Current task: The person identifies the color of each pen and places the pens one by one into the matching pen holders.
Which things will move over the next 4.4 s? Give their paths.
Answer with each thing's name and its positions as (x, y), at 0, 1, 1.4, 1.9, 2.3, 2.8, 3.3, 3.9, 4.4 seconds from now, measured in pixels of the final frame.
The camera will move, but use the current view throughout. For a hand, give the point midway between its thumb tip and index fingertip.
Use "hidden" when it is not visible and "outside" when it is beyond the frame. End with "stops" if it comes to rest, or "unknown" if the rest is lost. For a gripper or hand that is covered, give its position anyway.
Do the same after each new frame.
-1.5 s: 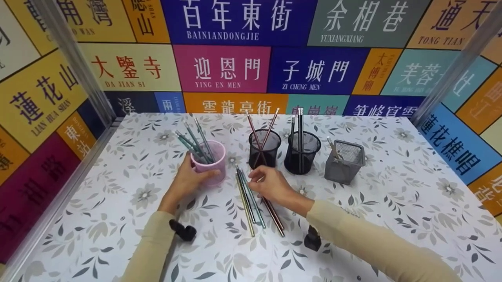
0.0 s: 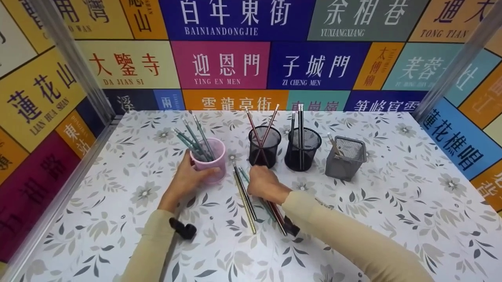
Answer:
teal pencil: (260, 199) (249, 179) (235, 152) (215, 117) (206, 119) (202, 132) (199, 137) stops
right hand: (258, 184) (248, 170) (237, 145) (221, 112) (211, 115) (209, 130) (207, 142) (209, 141) (210, 146)

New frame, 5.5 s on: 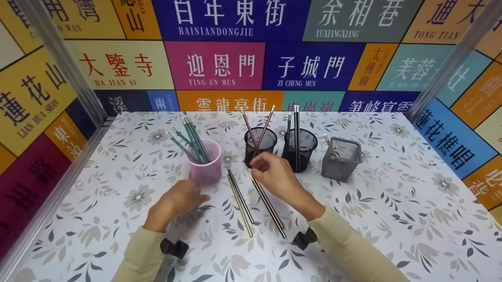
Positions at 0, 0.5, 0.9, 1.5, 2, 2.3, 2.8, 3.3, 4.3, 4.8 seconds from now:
red striped pencil: (268, 201) (268, 201) (268, 201) (268, 201) (270, 201) (274, 200) (274, 197) (278, 197) (276, 146) (266, 119)
left hand: (209, 195) (230, 184) (242, 168) (257, 151) (261, 140) (261, 139) (268, 144) stops
right hand: (256, 165) (274, 180) (274, 189) (273, 192) (273, 192) (273, 192) (276, 191) (289, 195) (282, 148) (271, 123)

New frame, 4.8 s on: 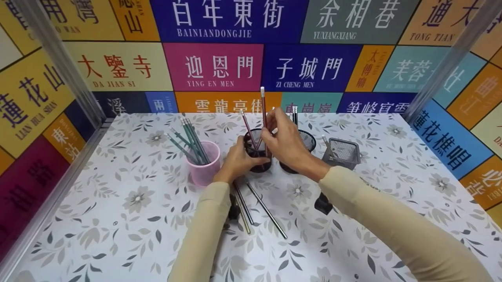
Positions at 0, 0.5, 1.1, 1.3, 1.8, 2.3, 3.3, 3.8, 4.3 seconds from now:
red striped pencil: (264, 119) (257, 120) (258, 128) (257, 130) (258, 133) (253, 137) stops
left hand: (264, 145) (264, 145) (263, 146) (263, 146) (263, 146) (263, 146) (256, 152) (245, 175) (238, 188)
right hand: (270, 124) (262, 119) (262, 128) (261, 132) (262, 132) (264, 128) (276, 128) (307, 134) (345, 140)

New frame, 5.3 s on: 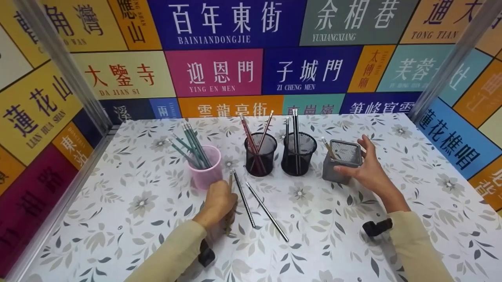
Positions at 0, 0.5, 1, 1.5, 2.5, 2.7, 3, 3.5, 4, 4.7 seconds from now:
gold pencil: (230, 204) (231, 204) (245, 201) (274, 182) (340, 120) (337, 124) (340, 130) (342, 139) (347, 146) (349, 148)
left hand: (235, 193) (235, 194) (254, 189) (287, 172) (347, 116) (343, 119) (345, 123) (350, 135) (350, 147) (351, 149)

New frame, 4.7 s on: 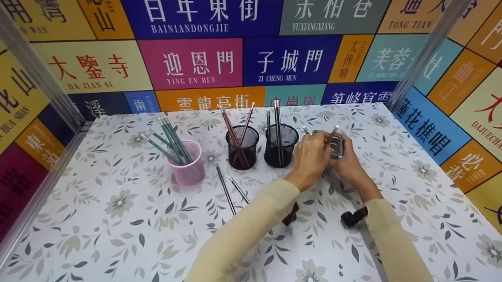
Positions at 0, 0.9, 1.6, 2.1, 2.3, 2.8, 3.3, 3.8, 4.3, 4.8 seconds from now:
gold pencil: (329, 138) (319, 146) stops
black striped pencil: (227, 192) (227, 192) (227, 192) (227, 192) (227, 192) (219, 198) (217, 197) (213, 196) (215, 194) (215, 169)
left hand: (331, 139) (320, 146) (268, 165) (236, 175) (230, 176) (229, 175) (228, 180) (227, 179) (231, 177) (230, 149)
right hand: (336, 142) (334, 142) (342, 158) (317, 171) (309, 162) (298, 147) (292, 137) (288, 137) stops

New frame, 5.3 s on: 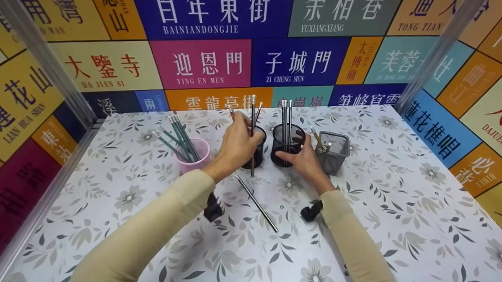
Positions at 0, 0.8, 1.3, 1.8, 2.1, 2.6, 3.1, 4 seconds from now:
black striped pencil: (253, 136) (276, 104) (281, 112) (282, 123) (284, 127) stops
left hand: (259, 126) (280, 97) (285, 105) (284, 115) (287, 120) (289, 122) (289, 119) (289, 143)

